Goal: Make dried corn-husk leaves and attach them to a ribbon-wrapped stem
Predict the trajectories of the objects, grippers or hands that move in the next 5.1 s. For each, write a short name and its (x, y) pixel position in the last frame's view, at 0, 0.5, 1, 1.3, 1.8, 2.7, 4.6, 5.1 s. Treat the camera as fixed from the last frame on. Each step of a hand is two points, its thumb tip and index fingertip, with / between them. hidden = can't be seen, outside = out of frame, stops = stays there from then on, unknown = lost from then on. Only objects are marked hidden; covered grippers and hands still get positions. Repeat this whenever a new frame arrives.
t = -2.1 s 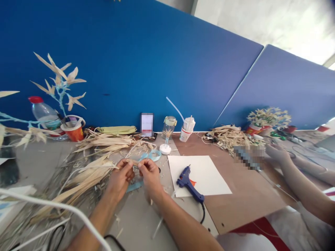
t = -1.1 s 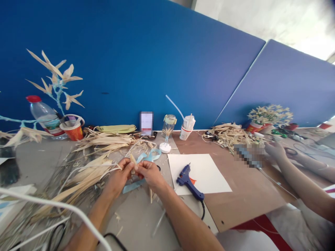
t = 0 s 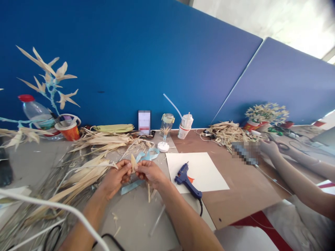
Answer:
small corn-husk leaf: (133, 163) (135, 161) (135, 160) (135, 160) (135, 160) (137, 162) (132, 167) (123, 165)

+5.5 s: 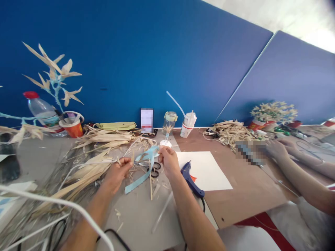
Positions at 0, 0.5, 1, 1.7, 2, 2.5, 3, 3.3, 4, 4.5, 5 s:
small corn-husk leaf: (119, 162) (111, 160) (113, 160) (114, 160) (115, 161) (116, 161) (116, 160) (114, 160) (112, 160) (114, 160) (121, 162)
light blue ribbon: (150, 153) (149, 152) (149, 157) (149, 156) (148, 158) (150, 156) (152, 153) (153, 152) (152, 152) (143, 161) (141, 162)
black-handled scissors: (151, 168) (151, 168) (151, 168) (151, 168) (151, 168) (146, 168) (149, 165) (151, 164) (149, 159) (155, 154) (149, 154)
thin wooden stick: (151, 181) (151, 181) (145, 176) (138, 190) stops
left hand: (136, 161)/(132, 163) (127, 157)/(123, 157) (130, 157)/(126, 158) (131, 159)/(128, 159) (132, 159)/(128, 160) (133, 160)/(129, 159) (133, 162)/(129, 159) (131, 162)/(128, 159) (129, 161)/(126, 158) (130, 161)/(127, 159) (137, 165)/(135, 166)
right hand: (158, 147)/(158, 150) (141, 164)/(139, 162) (160, 152)/(158, 152) (159, 154)/(157, 155) (156, 154)/(151, 152) (149, 171)/(150, 175) (154, 168)/(151, 168) (156, 167)/(153, 162) (152, 163)/(149, 158) (154, 158)/(151, 150) (142, 161)/(144, 150)

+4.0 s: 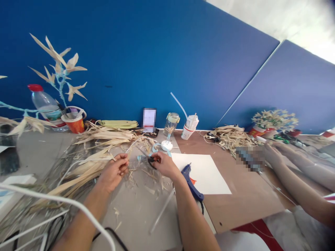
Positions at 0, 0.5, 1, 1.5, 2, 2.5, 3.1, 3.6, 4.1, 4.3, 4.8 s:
small corn-husk leaf: (113, 158) (115, 158) (121, 161) (119, 155) (119, 156) (114, 154) (111, 154) stops
light blue ribbon: (152, 152) (144, 161) (141, 161) (140, 161) (138, 160) (140, 161) (142, 160) stops
black-handled scissors: (150, 159) (156, 154) (150, 154) (149, 154) (146, 157) (149, 161) (147, 169) stops
left hand: (129, 160)/(127, 157) (131, 160)/(128, 158) (138, 164)/(135, 166) (136, 160)/(132, 163) (137, 161)/(133, 163) (133, 160)/(129, 160) (130, 158)/(125, 159) stops
right hand: (152, 163)/(150, 158) (155, 158)/(152, 150) (143, 161)/(145, 150) (143, 161)/(144, 152) (139, 164)/(142, 154) (144, 165)/(143, 160) (148, 176)/(144, 173) (149, 175)/(144, 173) (151, 175)/(145, 175) (148, 176)/(144, 173) (148, 177)/(145, 174)

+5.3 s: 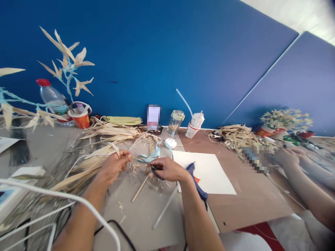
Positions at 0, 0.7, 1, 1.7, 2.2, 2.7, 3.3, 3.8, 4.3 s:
small corn-husk leaf: (116, 149) (116, 149) (119, 152) (125, 155) (124, 155) (126, 156) (125, 155) (124, 155) (109, 154)
light blue ribbon: (148, 158) (145, 158) (145, 158) (146, 159) (150, 156) (150, 156) (148, 151) (146, 152) (143, 146)
black-handled scissors: (152, 166) (155, 157) (155, 156) (153, 160) (161, 151) (163, 151) (163, 153) stops
thin wooden stick: (141, 188) (141, 188) (141, 188) (141, 188) (141, 188) (141, 188) (156, 180) (148, 154) (143, 158)
left hand: (134, 154)/(130, 155) (134, 153)/(131, 154) (137, 155)/(133, 155) (142, 159)/(139, 157) (141, 157)/(136, 156) (142, 157)/(138, 157) (141, 157)/(137, 157) (142, 155)/(137, 156) (129, 148)/(124, 148)
right hand: (152, 174)/(149, 172) (154, 161)/(153, 159) (156, 161)/(156, 151) (156, 162)/(154, 156) (157, 159)/(160, 147) (157, 158)/(158, 155) (152, 168)/(150, 156) (146, 156)/(145, 159) (157, 162)/(159, 167)

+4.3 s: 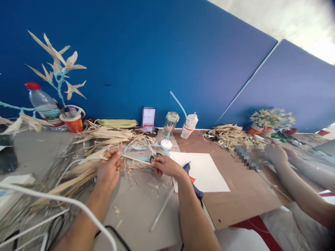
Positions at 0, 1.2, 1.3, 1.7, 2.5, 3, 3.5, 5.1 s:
small corn-husk leaf: (104, 158) (115, 156) (117, 155) (120, 158) (123, 159) (123, 160) (120, 160) (122, 163)
thin wooden stick: (137, 160) (151, 149) (147, 152) (145, 153) (144, 158) (145, 160) (158, 150) (139, 159)
right hand: (153, 164)/(155, 169) (152, 156)/(147, 154) (148, 155)/(143, 159) (146, 158)/(140, 159) (142, 159)/(145, 169) (143, 159)/(146, 171) (161, 143)/(157, 156) (141, 158)/(140, 169)

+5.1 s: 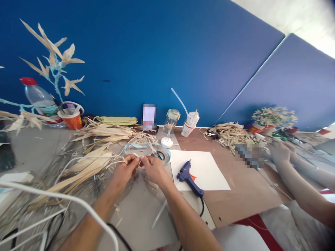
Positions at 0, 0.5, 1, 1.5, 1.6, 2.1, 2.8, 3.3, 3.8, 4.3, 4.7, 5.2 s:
small corn-husk leaf: (122, 161) (122, 163) (116, 159) (120, 160) (120, 161) (129, 164) (136, 171) (144, 154) (140, 151) (142, 153) (145, 154) (138, 149)
thin wooden stick: (140, 158) (143, 158) (172, 170) (160, 161) (151, 168) (152, 167) (153, 178) (156, 173) (156, 169) (155, 169) (155, 170) (148, 170)
left hand: (140, 157)/(138, 164) (142, 159)/(138, 166) (136, 156)/(131, 162) (139, 156)/(136, 162) (139, 156)/(136, 162) (146, 165)/(146, 168) (148, 176)/(146, 182) (145, 162)/(145, 159) (142, 159)/(140, 160) (144, 162)/(142, 160) (145, 163)/(143, 162) (139, 158)/(137, 156)
right hand: (141, 156)/(141, 167) (144, 155)/(149, 170) (164, 142)/(165, 158) (151, 155)/(146, 152) (146, 158)/(141, 157) (152, 154)/(151, 160) (138, 166)/(137, 172) (148, 152)/(146, 158) (151, 152)/(152, 158) (149, 153)/(150, 160) (148, 154)/(148, 160) (155, 152)/(151, 148)

